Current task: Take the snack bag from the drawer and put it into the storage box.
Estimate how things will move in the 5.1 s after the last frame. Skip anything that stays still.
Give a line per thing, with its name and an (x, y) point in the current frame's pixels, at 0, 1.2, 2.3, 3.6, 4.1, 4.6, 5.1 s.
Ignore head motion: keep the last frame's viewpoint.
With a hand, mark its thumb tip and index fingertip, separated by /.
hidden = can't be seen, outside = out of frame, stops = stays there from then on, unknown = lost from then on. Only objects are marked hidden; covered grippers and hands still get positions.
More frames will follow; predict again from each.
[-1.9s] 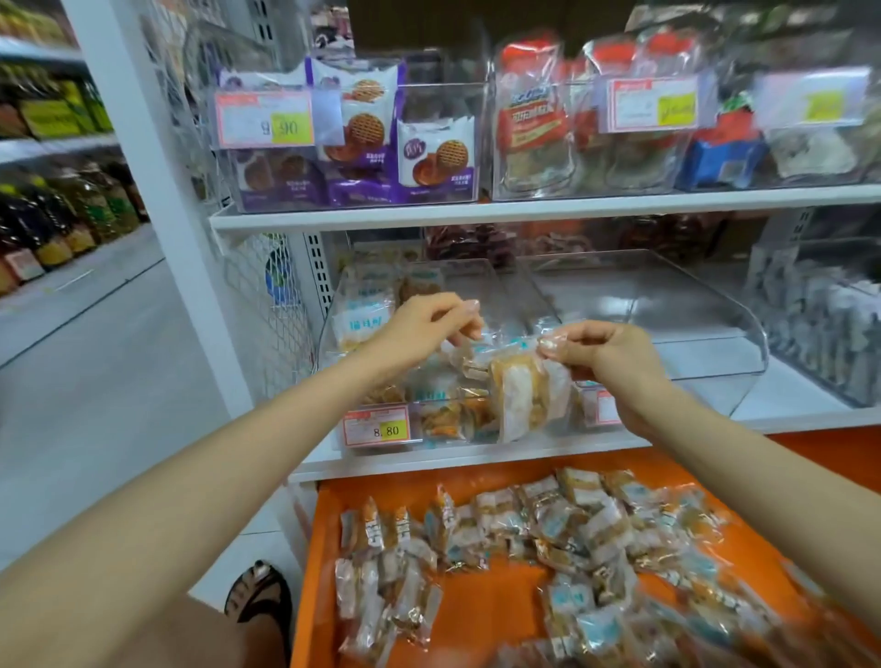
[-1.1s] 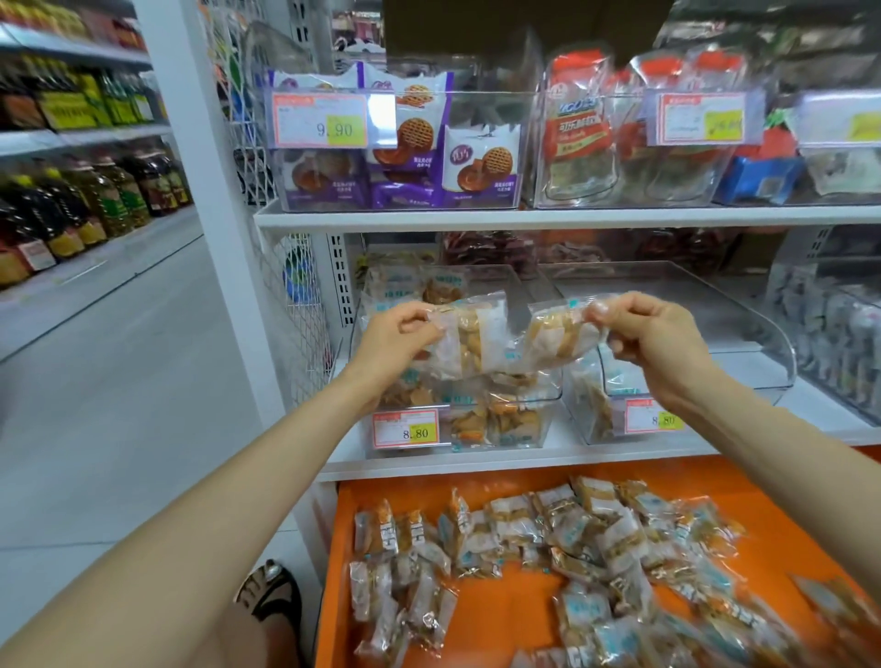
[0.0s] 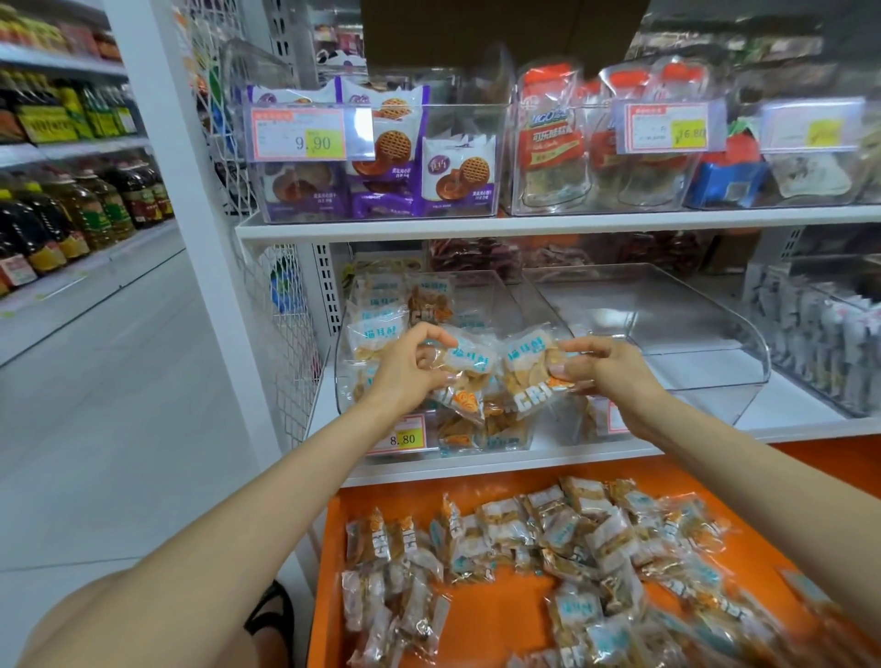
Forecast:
clear snack bag with teal lettering: (463, 373) (366, 343) (375, 377) (385, 388) stops
clear snack bag with teal lettering: (531, 369) (403, 291) (410, 291) (398, 284) stops
clear snack bag with teal lettering: hidden (442, 341) (442, 341) (460, 345) (426, 324) (404, 324) (416, 321)
left hand: (453, 376)/(455, 345) (362, 339)/(358, 315) (375, 330)/(382, 316) (396, 339)/(405, 332) (414, 320)/(426, 336) (405, 334)/(391, 302) (405, 331)/(392, 332)
right hand: (551, 374)/(552, 349) (442, 314)/(448, 296) (448, 310)/(457, 290) (477, 333)/(475, 336) (475, 346)/(476, 314) (482, 339)/(468, 338) (452, 362)/(448, 347)

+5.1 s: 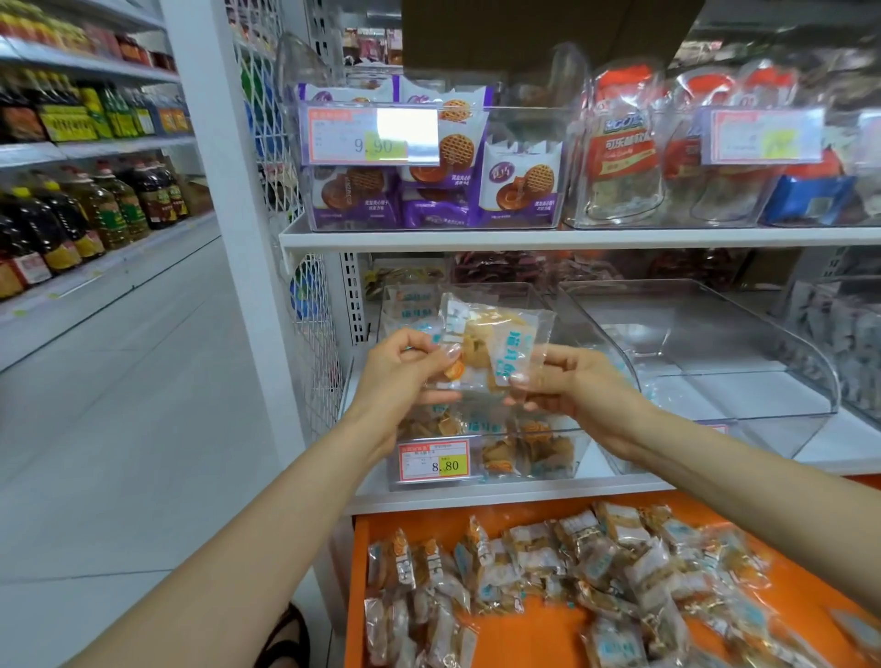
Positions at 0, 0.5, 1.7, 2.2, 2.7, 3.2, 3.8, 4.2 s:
clear snack bag with teal lettering: (491, 346) (492, 369) (470, 344) (475, 349) stops
clear snack bag with teal lettering: (540, 393) (540, 393) (540, 393) (540, 393) (540, 393) (540, 393) (552, 393) (512, 348)
left hand: (457, 351)/(444, 351) (461, 387)/(453, 392) (443, 358)/(444, 364) (446, 360)/(447, 369) (452, 359)/(451, 367) (452, 358)/(455, 366) (472, 381)/(474, 383) (496, 371)/(477, 356)
right hand: (508, 386)/(503, 368) (524, 379)/(524, 361) (475, 343)/(491, 341) (479, 362)/(495, 355) (472, 350)/(493, 350) (497, 344)/(511, 319) (536, 400)/(532, 366) (523, 338)/(521, 326)

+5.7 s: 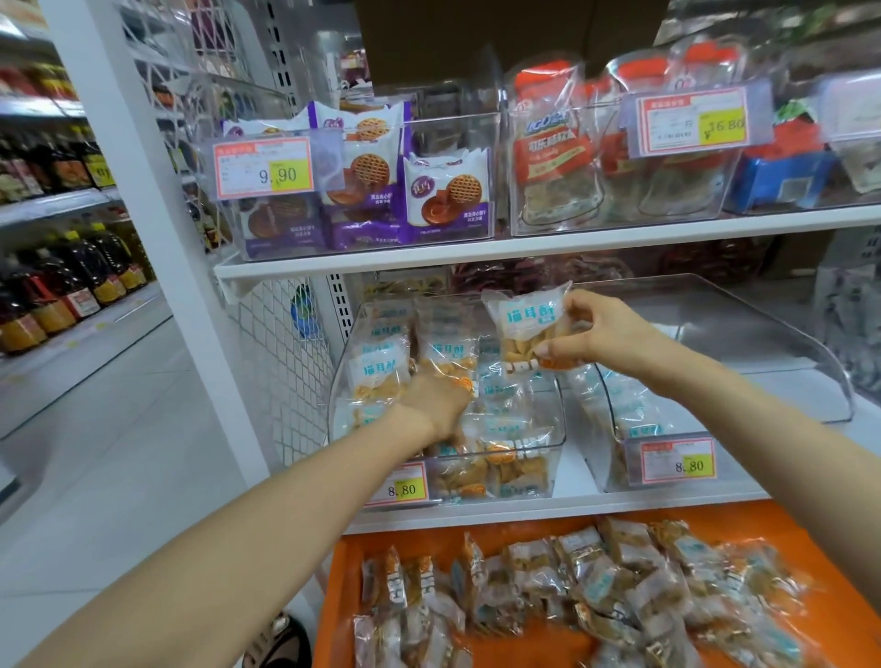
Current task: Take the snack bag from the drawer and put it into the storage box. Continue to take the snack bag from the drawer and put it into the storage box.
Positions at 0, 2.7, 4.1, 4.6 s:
clear snack bag with teal lettering: (529, 328) (445, 358) stops
left hand: (464, 430)/(446, 414) outside unknown

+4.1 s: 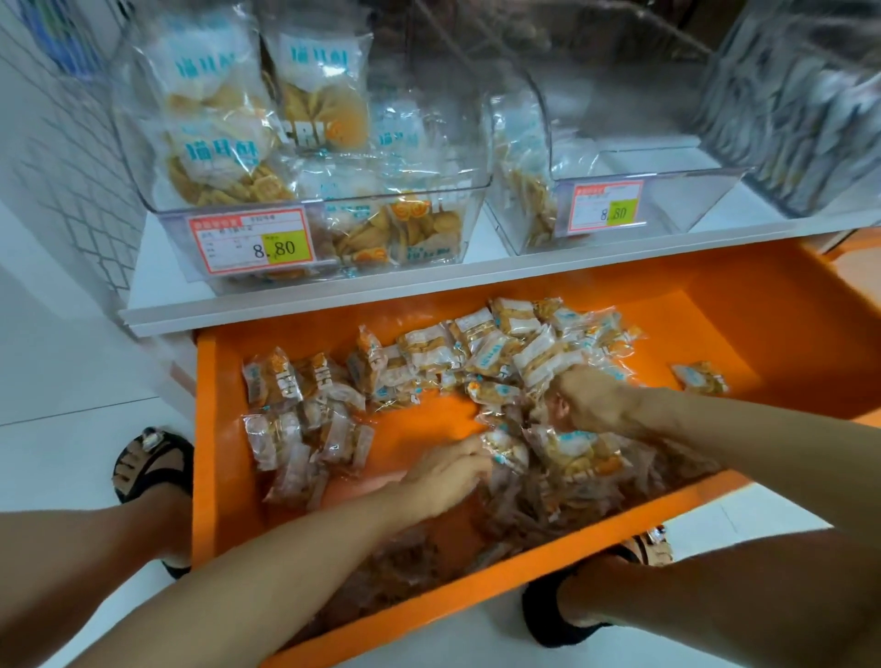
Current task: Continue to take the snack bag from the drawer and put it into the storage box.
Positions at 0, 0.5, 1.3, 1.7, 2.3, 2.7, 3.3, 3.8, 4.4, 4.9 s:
clear snack bag with teal lettering: hidden hidden (480, 364) (402, 65) (451, 50) (419, 11) stops
clear snack bag with teal lettering: (578, 452) (557, 440) (541, 290) (545, 250) (517, 214) (450, 190) (494, 110) (499, 128) (493, 144) (463, 173)
clear snack bag with teal lettering: hidden hidden hidden hidden hidden outside outside (332, 2) (328, 93) (317, 77)

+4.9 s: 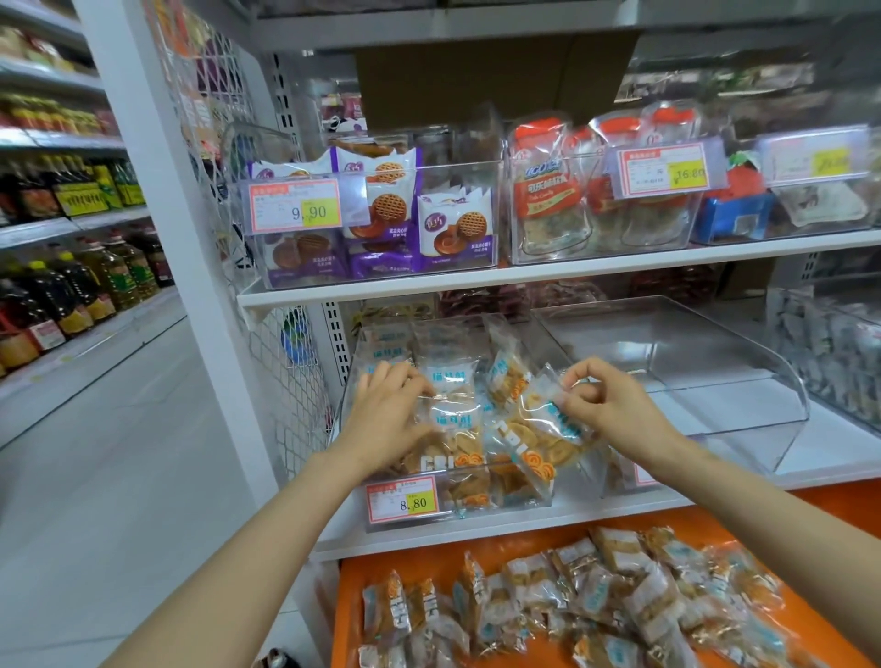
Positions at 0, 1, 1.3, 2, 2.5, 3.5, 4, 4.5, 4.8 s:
clear snack bag with teal lettering: (449, 376) (449, 376) (449, 376) (454, 370) (462, 432) (458, 440) stops
clear snack bag with teal lettering: (542, 434) (359, 390) (372, 395) (371, 390) (374, 392) (364, 392) (377, 384) (439, 383) hidden
clear snack bag with teal lettering: (452, 435) (433, 437) (498, 426) (506, 433) (506, 433) (477, 352) (450, 381) (483, 342) (452, 383)
left hand: (448, 423)/(440, 389) (349, 390)/(332, 389) (365, 397)/(352, 390) (365, 391)/(351, 388) (368, 389)/(354, 389) (353, 388)/(341, 391) (369, 382)/(359, 380) (451, 385)/(425, 355) (447, 407)/(434, 382)
right hand: (552, 396)/(561, 393) (477, 421)/(484, 407) (532, 402)/(534, 381) (455, 378)/(472, 351) (470, 442)/(455, 409) (489, 346)/(488, 328) (463, 367)/(464, 331) (496, 350)/(507, 336) (476, 391)/(480, 379)

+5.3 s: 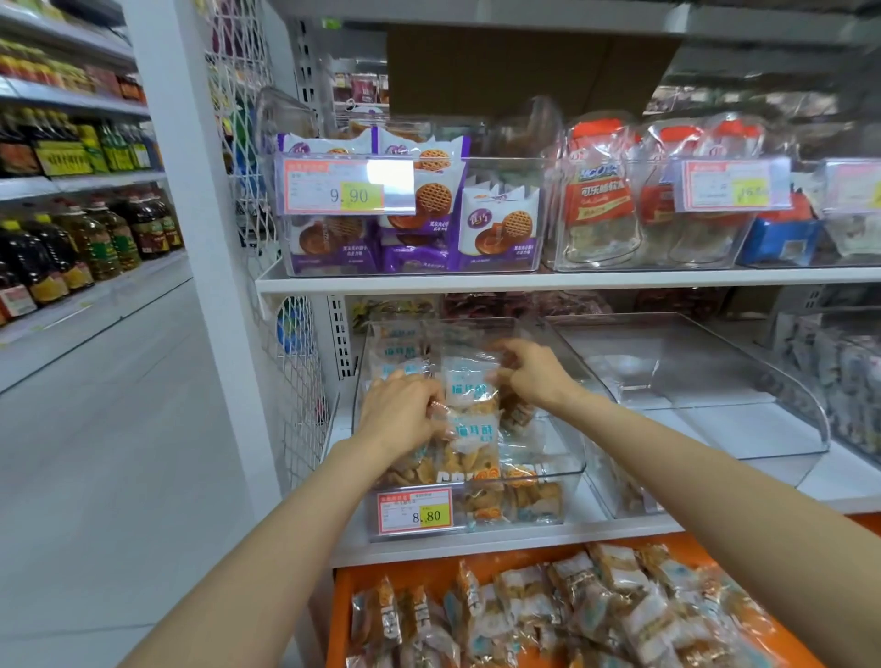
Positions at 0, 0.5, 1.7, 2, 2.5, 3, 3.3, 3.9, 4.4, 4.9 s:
clear snack bag with teal lettering: (518, 409) (518, 409) (518, 409) (518, 409) (530, 385) (501, 312) (519, 332) (512, 318) (517, 321) (503, 328)
clear snack bag with teal lettering: hidden hidden (581, 368) (634, 402) (637, 401) (631, 404) (626, 407) (632, 407) (632, 406) (622, 406)
left hand: (452, 415)/(442, 393) (460, 425)/(453, 402) (494, 351)/(511, 331) (505, 373)/(511, 351) (511, 365)/(518, 359) (485, 316)/(478, 308) (496, 337)/(494, 315) (510, 313)/(485, 298) (508, 318)/(496, 307) (479, 308)/(474, 316)
right hand: (487, 373)/(490, 343) (488, 393)/(474, 379) (622, 368)/(630, 361) (686, 388)/(694, 388) (691, 386)/(695, 385) (677, 387)/(689, 388) (675, 390)/(682, 390) (677, 391)/(687, 389) (678, 387)/(687, 385) (667, 392)/(677, 391)

